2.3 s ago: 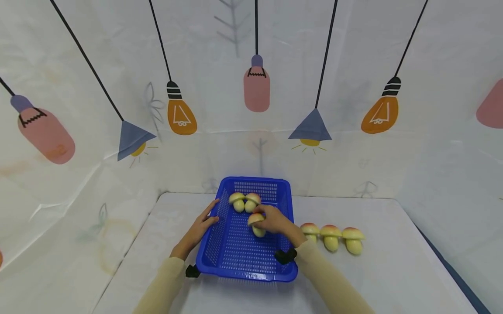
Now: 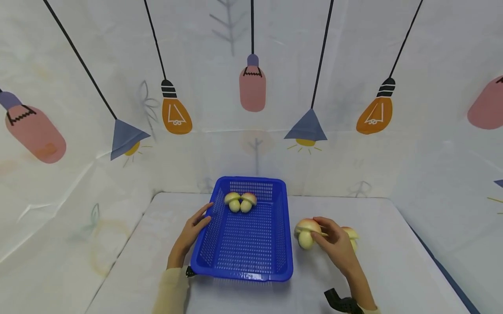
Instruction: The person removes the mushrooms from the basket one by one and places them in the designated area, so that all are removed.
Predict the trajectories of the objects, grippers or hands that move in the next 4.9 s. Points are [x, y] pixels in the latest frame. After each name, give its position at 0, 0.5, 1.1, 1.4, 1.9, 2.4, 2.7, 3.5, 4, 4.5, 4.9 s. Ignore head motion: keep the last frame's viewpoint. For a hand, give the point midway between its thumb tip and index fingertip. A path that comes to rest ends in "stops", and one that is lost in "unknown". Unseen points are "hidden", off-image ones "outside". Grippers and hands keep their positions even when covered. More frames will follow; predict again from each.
toy mushroom with red-yellow cap: [307, 233] [314, 244] [310, 257] stops
right hand: [315, 229] [321, 241] [316, 253] stops

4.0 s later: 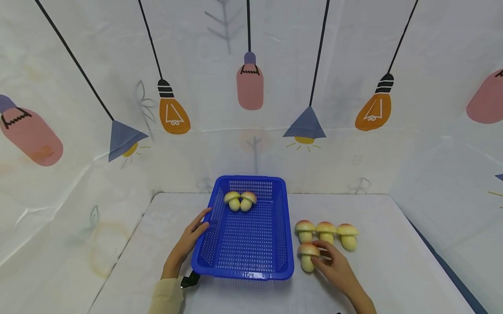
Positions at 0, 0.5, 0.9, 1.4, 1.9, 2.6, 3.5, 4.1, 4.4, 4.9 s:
right hand: [314, 253] [314, 254] [314, 254] [318, 247] [297, 212] [258, 186] [250, 194] [250, 198] [250, 198] [251, 190]

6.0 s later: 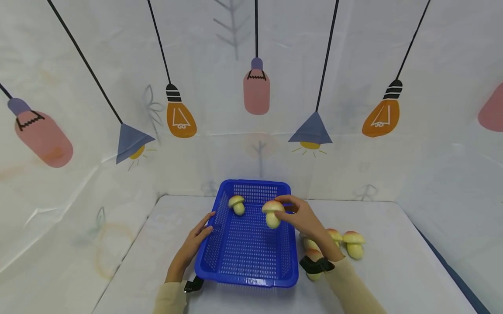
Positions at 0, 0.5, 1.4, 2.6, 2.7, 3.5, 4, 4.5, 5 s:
toy mushroom with red-yellow cap: [273, 214] [299, 226] [336, 252] [338, 267] stops
right hand: [275, 208] [304, 222] [343, 248] [342, 263] stops

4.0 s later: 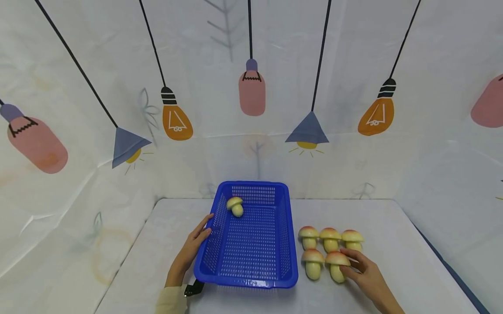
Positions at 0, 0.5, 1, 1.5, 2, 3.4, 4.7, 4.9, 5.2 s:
toy mushroom with red-yellow cap: [236, 207] [236, 207] [236, 207] [236, 207] [236, 207] [235, 206] [233, 218] [233, 221] [233, 223]
right hand: [342, 261] [344, 262] [340, 263] [337, 231] [296, 214] [239, 204] [232, 216] stops

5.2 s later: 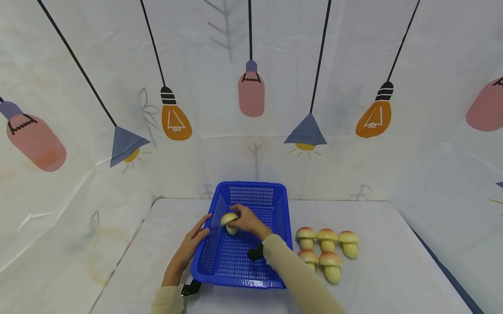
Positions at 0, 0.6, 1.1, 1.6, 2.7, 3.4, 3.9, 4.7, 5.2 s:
toy mushroom with red-yellow cap: [230, 223] [231, 223] [245, 213] [271, 215] [318, 238] [340, 250] [353, 252] [358, 268] [356, 272]
right hand: [228, 220] [227, 221] [243, 208] [272, 211] [325, 237] [348, 246] [362, 250] [364, 265] [362, 269]

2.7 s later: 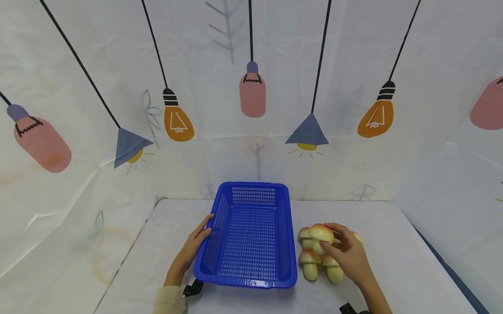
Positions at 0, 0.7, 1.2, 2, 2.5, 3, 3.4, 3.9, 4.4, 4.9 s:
toy mushroom with red-yellow cap: [320, 238] [343, 250] [356, 253] [360, 268] stops
right hand: [327, 237] [350, 246] [364, 250] [367, 265] [364, 270] [365, 268] stops

